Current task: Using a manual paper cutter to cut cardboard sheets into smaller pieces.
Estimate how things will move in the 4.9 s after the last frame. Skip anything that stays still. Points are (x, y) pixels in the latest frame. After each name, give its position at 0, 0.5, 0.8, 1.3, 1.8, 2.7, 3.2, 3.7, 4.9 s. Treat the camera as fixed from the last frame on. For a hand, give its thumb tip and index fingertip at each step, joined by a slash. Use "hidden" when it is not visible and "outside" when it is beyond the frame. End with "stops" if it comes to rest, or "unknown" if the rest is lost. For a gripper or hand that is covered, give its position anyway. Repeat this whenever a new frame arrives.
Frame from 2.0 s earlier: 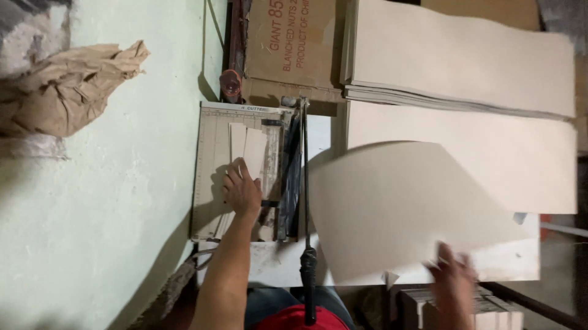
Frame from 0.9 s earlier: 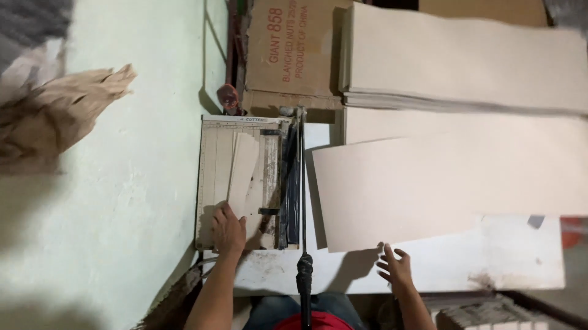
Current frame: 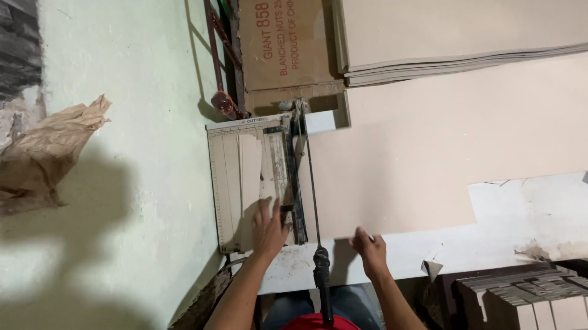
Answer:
beige cardboard sheet: (384, 177) (381, 166) (380, 164) (381, 166) (388, 164) (375, 169) (379, 171) (384, 167) (367, 166)
paper cutter blade arm with black handle: (316, 215) (316, 215) (316, 215) (313, 200) (318, 212) (318, 212) (316, 199) (318, 210) (315, 193)
narrow cardboard strip: hidden hidden hidden (300, 171) (260, 177) hidden hidden hidden hidden
narrow cardboard strip: hidden hidden hidden hidden hidden hidden (304, 178) (265, 178) (237, 178)
left hand: (290, 223)/(278, 196) (307, 211)/(299, 173) (303, 210)/(298, 169) (303, 211)/(301, 170) (276, 228)/(276, 232) (305, 213)/(299, 179) (306, 215)/(302, 174) (290, 232)/(288, 233) (307, 215)/(300, 173)
right hand: (359, 228)/(358, 236) (349, 221)/(350, 225) (315, 256)/(334, 228) (312, 270)/(328, 243) (384, 212)/(396, 222) (337, 234)/(348, 227) (316, 273)/(331, 243) (381, 212)/(390, 221) (317, 267)/(326, 242)

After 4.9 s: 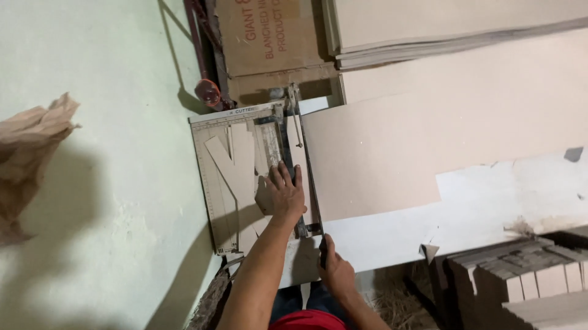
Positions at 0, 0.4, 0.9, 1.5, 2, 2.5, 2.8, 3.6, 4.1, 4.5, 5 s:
beige cardboard sheet: (369, 158) (371, 161) (374, 161) (362, 171) (357, 165) (365, 162) (366, 163) (363, 178) (353, 162) (352, 159) (361, 163)
paper cutter blade arm with black handle: (313, 188) (315, 192) (319, 204) (319, 204) (319, 204) (315, 191) (318, 202) (320, 208) (320, 208) (315, 192) (315, 187)
narrow cardboard strip: (300, 169) (302, 172) (269, 180) hidden hidden hidden hidden hidden hidden hidden hidden
left hand: (308, 212)/(298, 168) (307, 212)/(299, 168) (286, 236)/(288, 235) (255, 186)/(236, 165) (308, 211)/(296, 179) (306, 211)/(298, 169) (313, 210)/(309, 174) (282, 214)/(285, 202) (311, 217)/(298, 178) (308, 218)/(299, 174) (312, 219)/(301, 176)
right hand: (320, 264)/(328, 238) (319, 263)/(330, 238) (373, 220)/(374, 221) (359, 222)/(359, 229) (342, 228)/(346, 240) (323, 264)/(330, 239) (321, 278)/(340, 243) (377, 225)/(379, 229) (354, 215)/(353, 228) (320, 273)/(334, 243) (331, 269)/(335, 242)

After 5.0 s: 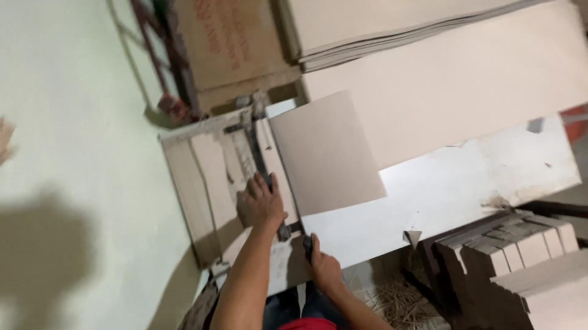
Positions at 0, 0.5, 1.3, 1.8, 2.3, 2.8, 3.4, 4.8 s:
beige cardboard sheet: (329, 154) (326, 155) (318, 171) (312, 155) (320, 153) (315, 150) (326, 157) (310, 163)
paper cutter blade arm with black handle: (289, 183) (293, 201) (293, 201) (293, 201) (288, 185) (290, 203) (290, 203) (285, 187)
narrow cardboard strip: (278, 171) (250, 179) hidden hidden hidden hidden hidden hidden
narrow cardboard strip: hidden hidden hidden hidden (274, 168) (258, 185) (220, 182) (219, 184)
left hand: (288, 215)/(271, 173) (268, 233)/(267, 237) (269, 204)/(266, 180) (280, 206)/(267, 170) (282, 208)/(269, 167) (281, 234)/(278, 239) (238, 233)/(245, 224) (281, 213)/(268, 172)
right hand: (313, 262)/(314, 235) (343, 200)/(357, 198) (335, 214)/(337, 220) (308, 228)/(314, 216) (299, 255)/(307, 233) (302, 212)/(299, 198) (349, 198)/(351, 203) (297, 262)/(304, 234)

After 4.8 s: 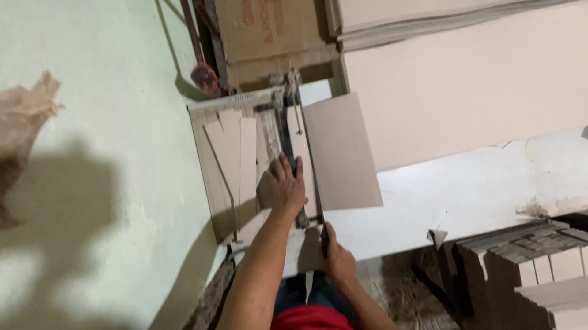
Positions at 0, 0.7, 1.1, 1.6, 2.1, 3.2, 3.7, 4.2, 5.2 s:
beige cardboard sheet: (343, 153) (350, 158) (331, 160) (329, 155) (336, 155) (335, 155) (321, 156) (320, 153) (328, 152)
paper cutter blade arm with black handle: (314, 176) (319, 195) (319, 195) (319, 195) (317, 180) (318, 197) (318, 197) (314, 179) (321, 192)
narrow cardboard strip: (303, 161) (251, 164) (252, 170) (252, 170) (252, 170) hidden hidden hidden hidden
left hand: (307, 202)/(298, 159) (253, 210)/(259, 211) (297, 197)/(296, 173) (311, 202)/(299, 162) (309, 205)/(300, 161) (262, 217)/(271, 213) (309, 200)/(299, 168) (303, 204)/(295, 161) (275, 215)/(274, 212)
right hand: (320, 252)/(329, 225) (385, 197)/(389, 182) (362, 197)/(367, 183) (332, 249)/(356, 213) (325, 261)/(333, 231) (359, 185)/(364, 178) (342, 184)/(344, 175) (305, 263)/(332, 224) (323, 196)/(348, 170)

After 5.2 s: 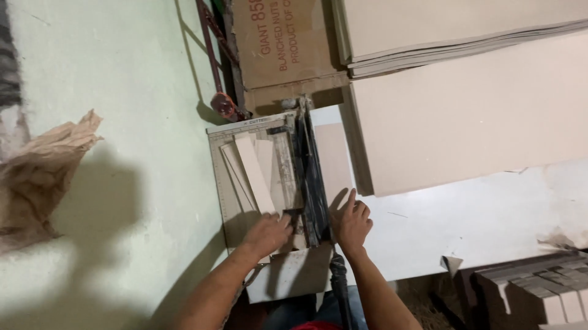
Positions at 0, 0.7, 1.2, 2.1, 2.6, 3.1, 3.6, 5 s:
beige cardboard sheet: (336, 174) (338, 172) (332, 198) (325, 176) (333, 181) (333, 178) (327, 177) (314, 177)
paper cutter blade arm with black handle: (328, 218) (328, 218) (328, 218) (328, 218) (324, 202) (328, 214) (328, 214) (326, 198)
narrow cardboard strip: hidden hidden hidden hidden (315, 184) (306, 185) (251, 182) hidden
left hand: (284, 234)/(283, 231) (262, 194)/(241, 173) (256, 190)/(237, 173) (316, 220)/(307, 177) (318, 218)/(309, 177) (316, 240)/(310, 249) (271, 230)/(271, 218) (315, 219)/(304, 202)
right hand: (331, 217)/(356, 192) (340, 208)/(355, 182) (348, 216)/(350, 209) (335, 254)/(351, 227) (332, 277)/(343, 248) (346, 210)/(352, 211) (331, 202)/(349, 194) (317, 278)/(341, 243)

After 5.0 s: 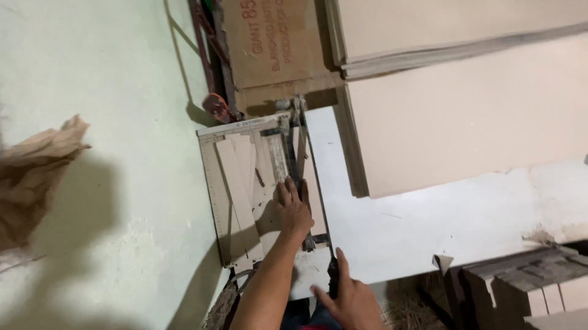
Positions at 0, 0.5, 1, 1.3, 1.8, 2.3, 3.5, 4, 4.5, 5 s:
beige cardboard sheet: (310, 182) (312, 184) (303, 213) hidden hidden hidden hidden hidden hidden hidden
paper cutter blade arm with black handle: (322, 204) (326, 217) (332, 229) (327, 226) stops
long beige cardboard sheet: (476, 115) (476, 115) (476, 115) (476, 115) (476, 115) (476, 115) outside outside outside (533, 200)
left hand: (310, 225)/(300, 207) (313, 225)/(315, 189) (309, 255)/(317, 253) (277, 242)/(274, 241) (253, 192)/(215, 183) (250, 203)/(226, 188) (397, 192)/(372, 185) (384, 178)/(377, 182) (406, 203)/(407, 203) (282, 269)/(280, 262)
right hand: (315, 287)/(338, 250) (325, 289)/(340, 256) (336, 294)/(339, 262) (351, 253)/(343, 241) (313, 247)/(312, 227) (340, 258)/(339, 238) (430, 213)/(433, 198) (440, 207)/(442, 191) (466, 197)/(466, 205) (405, 248)/(409, 252)

